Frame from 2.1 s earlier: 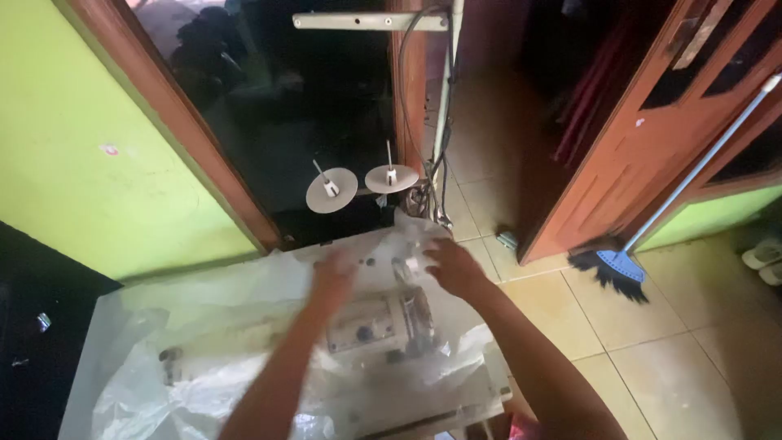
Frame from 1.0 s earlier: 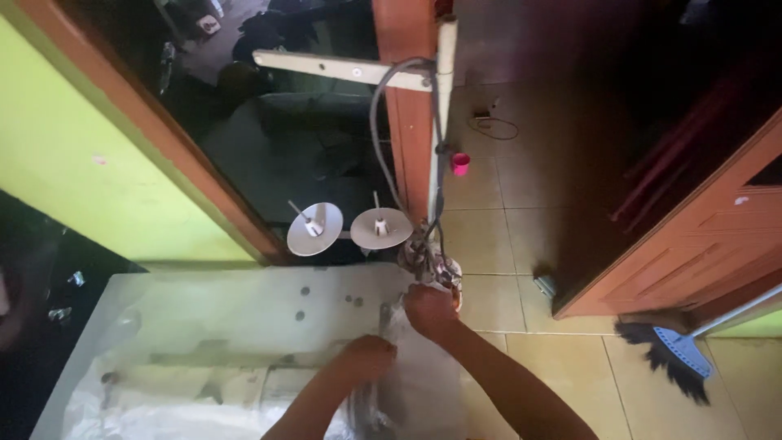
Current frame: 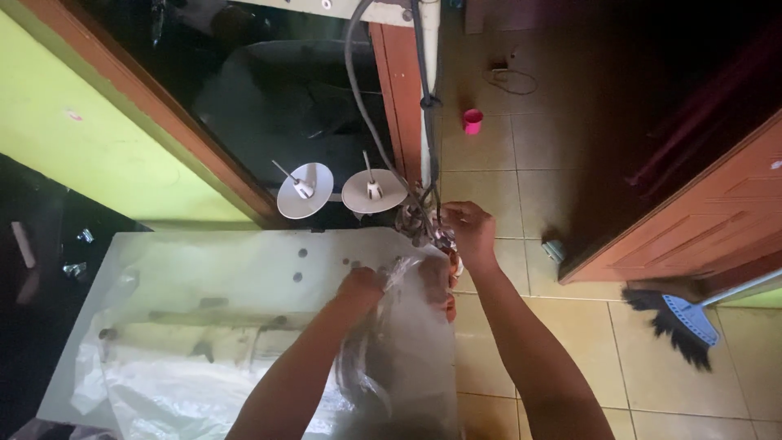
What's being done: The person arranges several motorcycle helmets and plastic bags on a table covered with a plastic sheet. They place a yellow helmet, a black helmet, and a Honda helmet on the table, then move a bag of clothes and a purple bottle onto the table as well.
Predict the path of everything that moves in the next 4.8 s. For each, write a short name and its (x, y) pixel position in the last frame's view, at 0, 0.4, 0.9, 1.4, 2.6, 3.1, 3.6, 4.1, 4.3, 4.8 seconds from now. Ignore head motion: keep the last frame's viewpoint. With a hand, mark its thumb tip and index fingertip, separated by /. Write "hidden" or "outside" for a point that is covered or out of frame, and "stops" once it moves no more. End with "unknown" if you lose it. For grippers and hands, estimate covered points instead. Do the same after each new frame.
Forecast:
left hand: (375, 286)/(369, 291) (375, 290)/(371, 295) (386, 307)/(377, 307) (373, 326)/(366, 311) (374, 312)/(369, 313) (379, 315)/(368, 318) (384, 307)/(367, 303) (370, 306)/(364, 308) (369, 308)/(362, 310) (374, 309)/(364, 303)
right hand: (445, 211)/(444, 206) (441, 261)/(437, 255) (408, 289)/(413, 270) (408, 294)/(406, 292) (396, 273)/(399, 275) (402, 265)/(405, 265) (396, 277)/(400, 283) (391, 296)/(389, 294) stops

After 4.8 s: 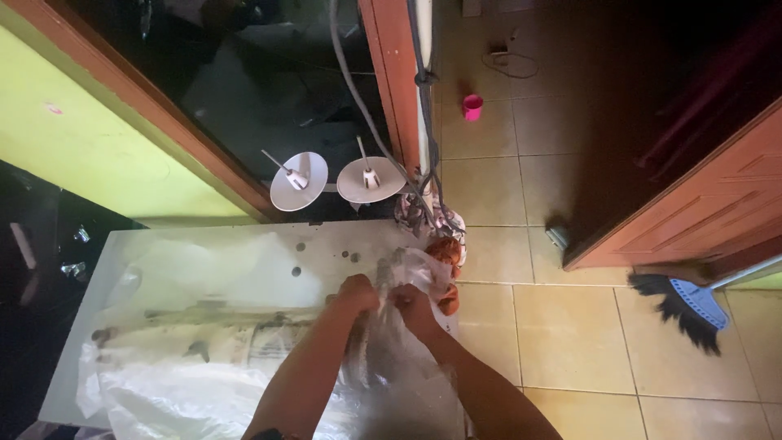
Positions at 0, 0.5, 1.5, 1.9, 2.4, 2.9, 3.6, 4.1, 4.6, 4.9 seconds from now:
left hand: (377, 307)/(367, 301) (384, 306)/(367, 296) (380, 303)/(366, 301) (385, 308)/(371, 302) (389, 309)/(371, 302) (391, 317)/(369, 299) (388, 315)/(369, 304) (392, 316)/(370, 299) (390, 309)/(371, 300) (386, 310)/(370, 299)

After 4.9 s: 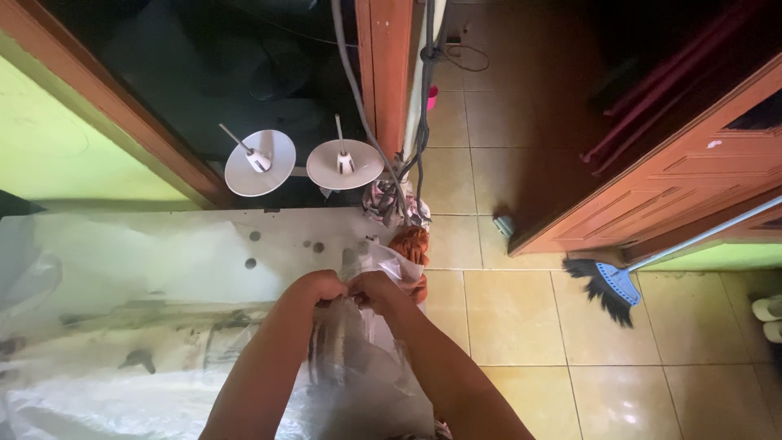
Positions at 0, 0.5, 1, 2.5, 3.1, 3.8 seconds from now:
translucent plastic sheet: (215, 347) (217, 347) (218, 348) (211, 331) (201, 336) (188, 395)
orange cloth: (412, 255) (412, 255) (412, 255) (404, 250) (406, 290) outside
left hand: (354, 297)/(335, 285) (357, 309)/(339, 287) (354, 297)/(338, 290) (337, 266)/(332, 280) (302, 286)/(302, 281) (307, 298)/(321, 287)
right hand: (351, 292)/(349, 288) (348, 289)/(348, 290) (350, 294)/(347, 293) (398, 280)/(387, 263) (391, 307)/(408, 267) outside

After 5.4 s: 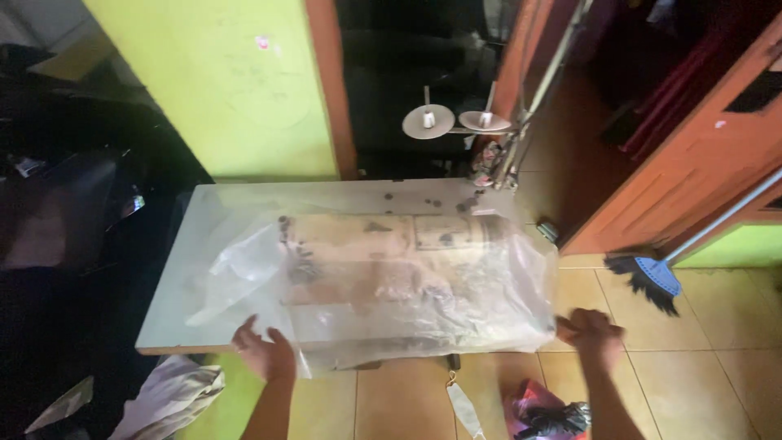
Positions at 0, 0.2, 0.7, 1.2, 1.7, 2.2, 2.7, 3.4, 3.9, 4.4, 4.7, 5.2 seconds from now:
translucent plastic sheet: (379, 281) (390, 280) (396, 278) (386, 298) (389, 284) (380, 285) (366, 271) (393, 282) stops
orange cloth: (583, 328) (611, 326) (620, 314) (540, 326) (562, 313) stops
left hand: (273, 332)/(257, 316) (263, 325)/(235, 315) (255, 301)/(218, 292) (229, 319)/(199, 304) (194, 292)/(192, 293) (177, 301)/(165, 296) (196, 233)/(186, 229) (246, 288)/(247, 264) (209, 291)/(203, 270) (231, 281)/(229, 259) (219, 310)/(220, 288) (127, 426)/(122, 394)
right hand: (600, 324)/(593, 314) (630, 318)/(621, 320) (639, 314)/(653, 304) (512, 327)/(530, 291) (467, 293)/(486, 267) (316, 318)/(305, 280) (268, 286)/(250, 267) (256, 289)/(257, 254) (254, 324)/(244, 289) (280, 330)/(275, 296) (291, 355)/(285, 322) outside/(226, 419)

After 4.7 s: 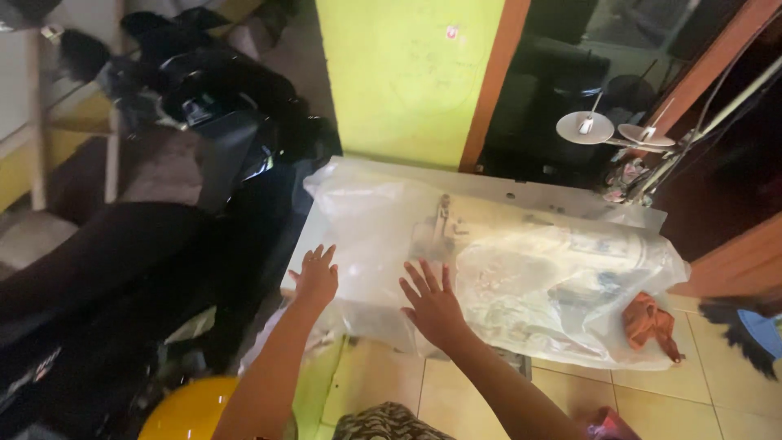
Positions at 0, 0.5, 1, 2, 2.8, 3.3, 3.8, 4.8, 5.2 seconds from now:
yellow helmet with dark visor: (202, 416) (202, 416) (238, 425) (266, 424) (245, 429) (260, 354) (367, 205) (497, 109) (490, 127)
left hand: (335, 265)/(335, 247) (266, 345)/(262, 319) outside/(153, 418) (181, 425)/(168, 438) (142, 419)/outside (163, 323)/(166, 332) (306, 132)/(295, 143) (471, 37)/(457, 35) (474, 53)/(458, 62)
right hand: (403, 310)/(400, 280) (360, 384)/(350, 354) outside/(290, 408) outside/(299, 418) (261, 433)/(281, 408) (289, 388)/(328, 361) (422, 250)/(456, 239) (522, 124)/(549, 142) (517, 125)/(532, 158)

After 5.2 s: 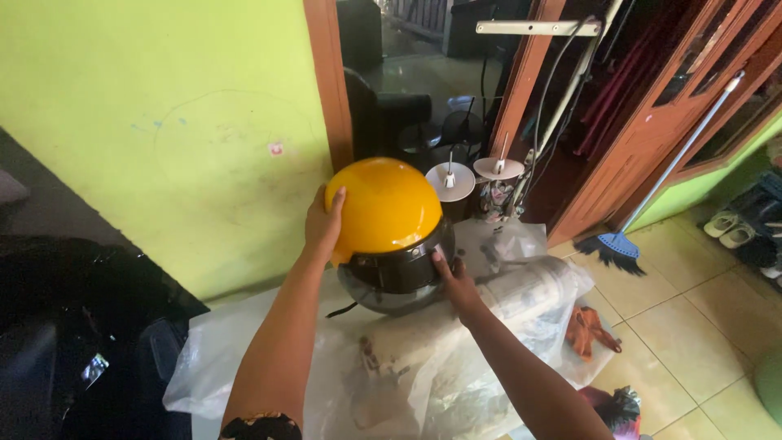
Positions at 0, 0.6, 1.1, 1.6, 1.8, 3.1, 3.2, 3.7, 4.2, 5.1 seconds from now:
yellow helmet with dark visor: (389, 232) (395, 236) (347, 234) (255, 322) (263, 334) (291, 344) stops
left hand: (344, 185)/(325, 186) (354, 188)/(336, 196) (285, 191)/(273, 179) (189, 278)/(189, 271) (202, 293)/(205, 286) (340, 319)/(320, 299) (365, 332)/(345, 312) (417, 422)/(395, 398) outside outside
right hand: (428, 248)/(447, 256) (427, 246)/(444, 263) (396, 282)/(403, 263) (291, 353)/(314, 338) (291, 357)/(321, 343) (397, 355)/(403, 315) (418, 364)/(421, 326) (466, 432)/(459, 403) outside outside

